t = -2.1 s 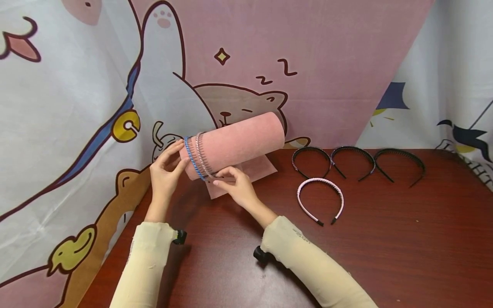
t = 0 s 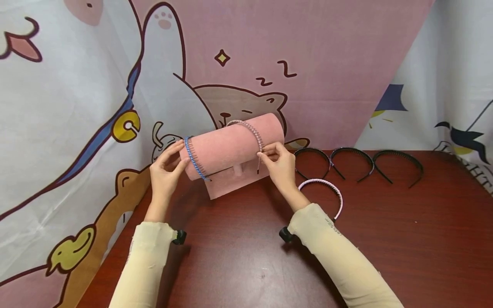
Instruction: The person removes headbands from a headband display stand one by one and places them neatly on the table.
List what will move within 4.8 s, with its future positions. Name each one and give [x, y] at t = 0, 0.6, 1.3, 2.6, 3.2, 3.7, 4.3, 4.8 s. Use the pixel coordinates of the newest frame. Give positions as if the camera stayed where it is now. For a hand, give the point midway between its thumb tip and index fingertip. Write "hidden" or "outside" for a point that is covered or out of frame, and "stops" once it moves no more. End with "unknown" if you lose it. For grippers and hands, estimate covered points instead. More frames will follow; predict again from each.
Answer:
pink beaded headband: [251, 135] [288, 133] [318, 155] [376, 197] [380, 205] [378, 203] [373, 203] [372, 204]
right hand: [267, 151] [293, 138] [335, 137] [417, 181] [424, 197] [416, 205] [411, 204] [409, 195]

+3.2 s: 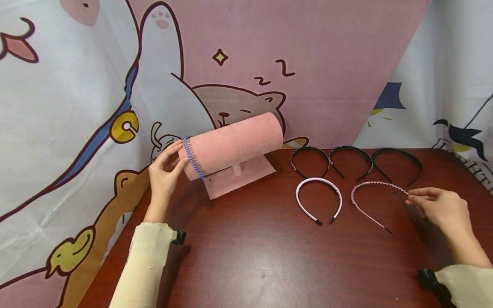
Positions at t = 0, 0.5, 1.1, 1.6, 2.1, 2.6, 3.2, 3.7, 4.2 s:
right hand: [423, 195] [415, 203] [409, 202] [408, 193] [384, 184] [342, 175] [271, 178] [224, 185] [211, 181]

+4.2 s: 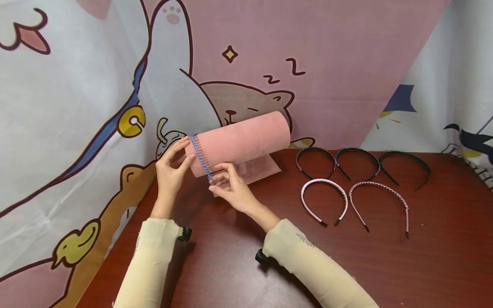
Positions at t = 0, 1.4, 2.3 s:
blue beaded headband: [201, 158] [280, 120] [336, 125]
right hand: [217, 179] [299, 136] [362, 136]

